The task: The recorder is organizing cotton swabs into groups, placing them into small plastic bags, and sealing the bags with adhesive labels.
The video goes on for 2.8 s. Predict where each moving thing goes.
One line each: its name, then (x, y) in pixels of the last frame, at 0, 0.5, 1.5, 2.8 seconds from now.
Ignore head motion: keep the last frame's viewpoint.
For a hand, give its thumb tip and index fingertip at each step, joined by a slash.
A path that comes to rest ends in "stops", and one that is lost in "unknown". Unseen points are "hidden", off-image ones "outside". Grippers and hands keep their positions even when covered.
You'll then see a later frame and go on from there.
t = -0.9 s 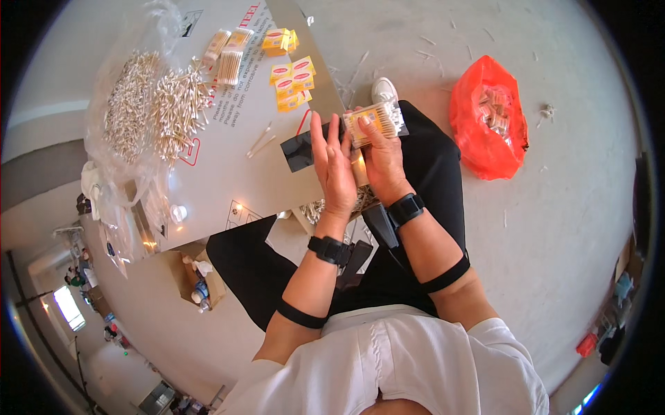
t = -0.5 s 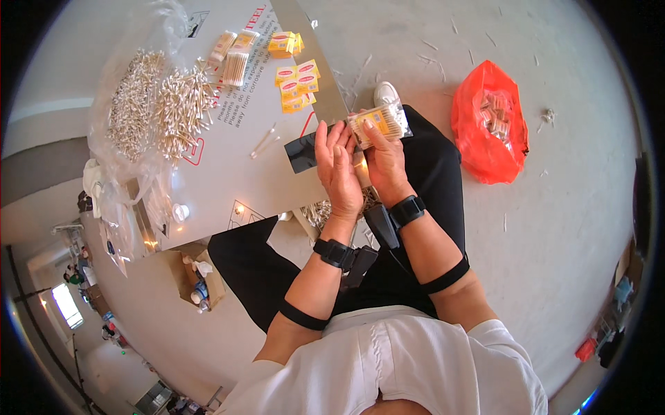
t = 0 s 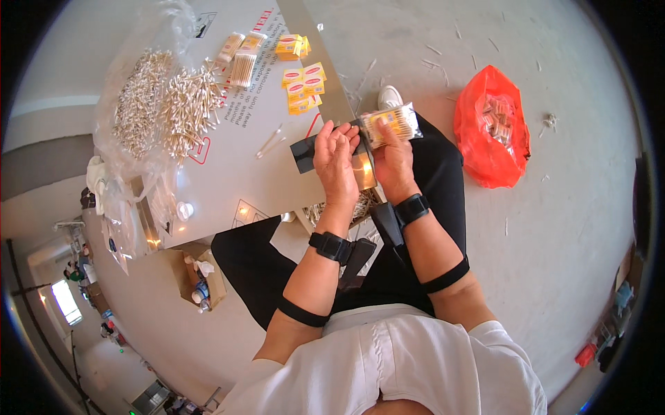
small clear bag of cotton swabs: (391, 126) (391, 140) (317, 173) (321, 168)
left hand: (339, 133)/(331, 119) (377, 158)/(388, 134) (308, 176)/(304, 173) (310, 167)/(311, 164)
right hand: (378, 121)/(377, 114) (398, 125)/(388, 126) (326, 170)/(325, 162) (328, 160)/(328, 157)

